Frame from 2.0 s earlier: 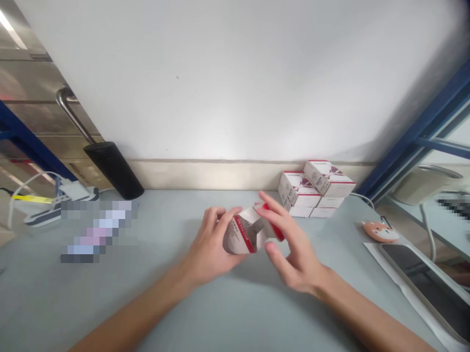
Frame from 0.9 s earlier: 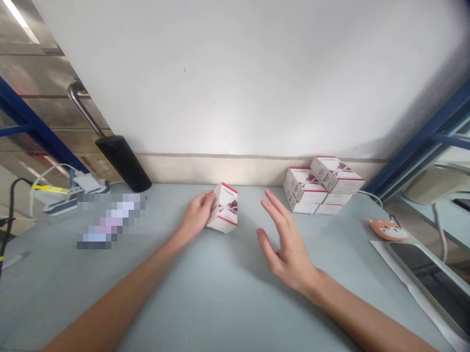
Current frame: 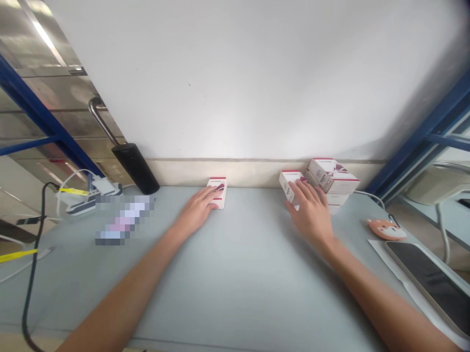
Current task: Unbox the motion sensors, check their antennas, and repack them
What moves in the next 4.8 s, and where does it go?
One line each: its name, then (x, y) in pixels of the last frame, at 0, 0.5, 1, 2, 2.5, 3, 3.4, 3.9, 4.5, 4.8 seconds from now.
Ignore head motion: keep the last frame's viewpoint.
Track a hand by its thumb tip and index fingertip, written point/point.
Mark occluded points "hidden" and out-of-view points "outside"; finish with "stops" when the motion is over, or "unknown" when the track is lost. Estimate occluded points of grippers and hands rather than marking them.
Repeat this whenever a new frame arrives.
white and red cardboard box: (294, 187) (249, 213) (246, 231) (244, 225) (246, 225) (243, 222) (248, 218) (249, 218) (250, 215) (246, 211)
small white mounting bracket: hidden hidden hidden hidden (251, 230) (250, 225) (261, 212) (301, 198) (300, 191) (300, 191)
left hand: (215, 203)/(222, 192) (240, 213)/(237, 194) (253, 230)/(247, 213) (256, 243)/(256, 228) (257, 243)/(244, 233) (253, 234)/(247, 229) (252, 230)/(248, 221) (252, 231)/(243, 229) (253, 229)/(246, 224) (247, 223)/(242, 215)
right hand: (291, 200)/(289, 184) (269, 205)/(262, 209) (261, 231)/(257, 204) (265, 235)/(253, 220) (270, 226)/(269, 222) (258, 229)/(254, 220) (266, 220)/(269, 223) (300, 196)/(300, 194) (264, 233)/(257, 225) (274, 220)/(263, 222)

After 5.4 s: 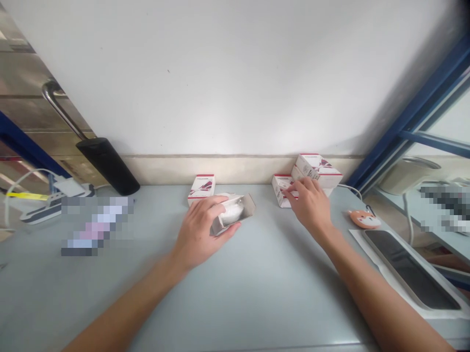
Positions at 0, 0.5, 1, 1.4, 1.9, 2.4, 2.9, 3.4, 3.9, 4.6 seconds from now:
white and red cardboard box: (231, 213) (229, 212) (248, 211) (254, 218) (244, 218) (240, 217) (250, 211) (247, 208) (239, 207) (239, 207)
white motion sensor with antenna: (231, 213) (230, 212) (244, 220) (259, 213) (277, 204) (293, 197) (285, 210) (277, 219) (268, 233) (251, 226)
clear plastic bag: hidden hidden hidden hidden (264, 206) (301, 191) (286, 204) (278, 213) (269, 227) (267, 197)
left hand: (233, 220)/(228, 214) (232, 222)/(230, 208) (240, 225)/(245, 215) (245, 232)/(254, 221) (231, 228)/(234, 204) (228, 230)/(229, 205) (226, 221)/(236, 211) (226, 221)/(235, 208) (254, 245)/(255, 222) (241, 223)/(253, 224)
right hand: (287, 190)/(290, 194) (285, 188)/(286, 191) (258, 211)/(253, 207) (256, 207)/(257, 208) (267, 197)/(265, 199) (330, 170)/(319, 173) (307, 178)/(300, 185) (296, 188)/(290, 195) unknown

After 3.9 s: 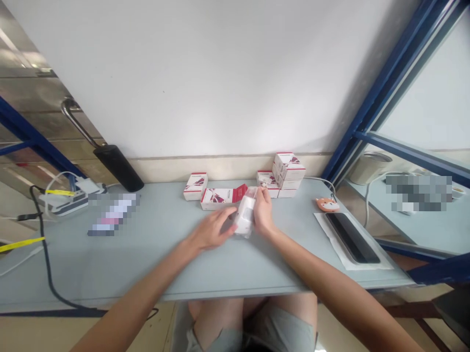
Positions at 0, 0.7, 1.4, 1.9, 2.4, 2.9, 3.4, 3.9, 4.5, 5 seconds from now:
white motion sensor with antenna: (245, 216) (229, 211) (212, 211) (219, 213) (229, 224) (229, 229) (230, 226) (226, 226) (218, 217) (214, 213)
clear plastic bag: (246, 212) (241, 189) (226, 183) stops
left hand: (233, 225)/(235, 209) (221, 208)/(232, 210) (207, 204)/(220, 199) (211, 210)/(226, 203) (219, 222)/(237, 211) (224, 219)/(242, 220) (223, 220)/(242, 219) (219, 219)/(238, 214) (212, 212)/(227, 209) (206, 208)/(220, 204)

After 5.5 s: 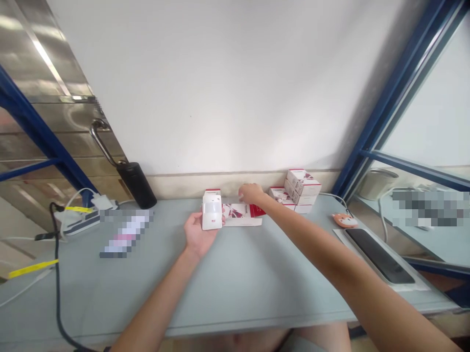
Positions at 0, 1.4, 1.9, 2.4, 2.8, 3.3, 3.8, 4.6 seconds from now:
white motion sensor with antenna: (212, 211) (246, 220) (246, 219) (244, 218) (243, 214) (239, 214) (252, 221) (261, 224)
clear plastic bag: (239, 197) (265, 193) (250, 198) (250, 192) (242, 189) (239, 189) (261, 206) (260, 218)
left hand: (204, 213)/(215, 202) (241, 217)/(249, 208) (241, 218)/(244, 207) (241, 216)/(242, 209) (236, 211)/(235, 207) (233, 207)/(235, 205) (252, 220)/(251, 220) (261, 240)/(261, 226)
right hand: (236, 197)/(237, 191) (273, 196)/(265, 193) (261, 209)/(253, 204) (255, 218)/(246, 213) (258, 216)/(250, 208) (249, 223)/(241, 212) (258, 208)/(255, 206) (269, 241)/(261, 230)

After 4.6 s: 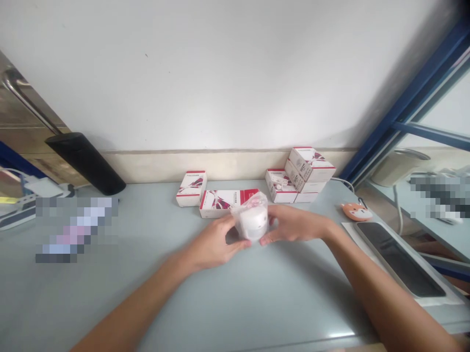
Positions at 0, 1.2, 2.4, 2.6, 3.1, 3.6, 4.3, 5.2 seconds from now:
white and red cardboard box: (222, 202) (222, 202) (222, 202) (222, 202) (222, 202) (222, 202) (222, 202) (236, 228)
white motion sensor with antenna: (252, 220) (247, 221) (238, 197) (238, 202) (236, 207) (234, 199) (232, 208) (252, 187)
clear plastic bag: (251, 212) (247, 215) (238, 197) (238, 202) (236, 207) (234, 198) (234, 203) (251, 183)
left hand: (251, 243)/(252, 222) (253, 230)/(250, 223) (234, 208)/(217, 181) (236, 216)/(221, 197) (216, 195)/(232, 189) (224, 198)/(213, 234) (212, 192)/(229, 198) (229, 203)/(236, 210)
right hand: (262, 246)/(252, 228) (255, 247)/(252, 236) (261, 193)/(263, 195) (260, 191)/(265, 195) (258, 192)/(259, 199) (259, 193)/(259, 200) (237, 236)/(228, 200) (256, 219)/(248, 189)

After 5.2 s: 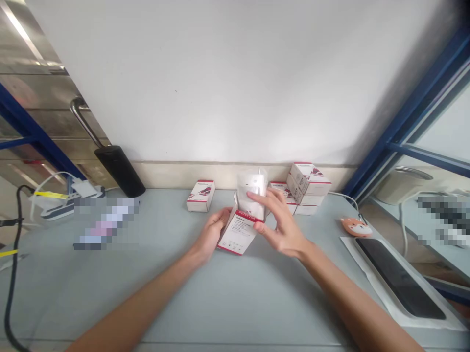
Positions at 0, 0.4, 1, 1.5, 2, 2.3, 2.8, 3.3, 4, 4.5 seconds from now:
white and red cardboard box: (238, 232) (240, 232) (238, 232) (234, 232) (234, 233) (231, 232) (233, 232) (233, 217) (225, 228) (220, 229)
white motion sensor with antenna: (251, 196) (246, 199) (238, 215) hidden hidden hidden hidden hidden hidden hidden
clear plastic bag: (251, 192) (248, 195) (238, 214) hidden hidden hidden hidden hidden hidden hidden
left hand: (233, 209)/(238, 216) (236, 216)/(238, 214) (235, 224)/(236, 213) (233, 223)/(232, 207) (239, 229)/(227, 203) (236, 224)/(232, 202) (234, 222)/(237, 216) (223, 204)/(221, 201) (216, 201)/(218, 207) (211, 204)/(218, 200)
right hand: (253, 223)/(248, 197) (253, 216)/(246, 208) (254, 222)/(246, 220) (250, 213)/(250, 217) (259, 208)/(263, 207) (249, 221)/(250, 219) (247, 226)/(249, 223) (241, 237)/(241, 200) (279, 198)/(275, 189) (280, 196)/(274, 194)

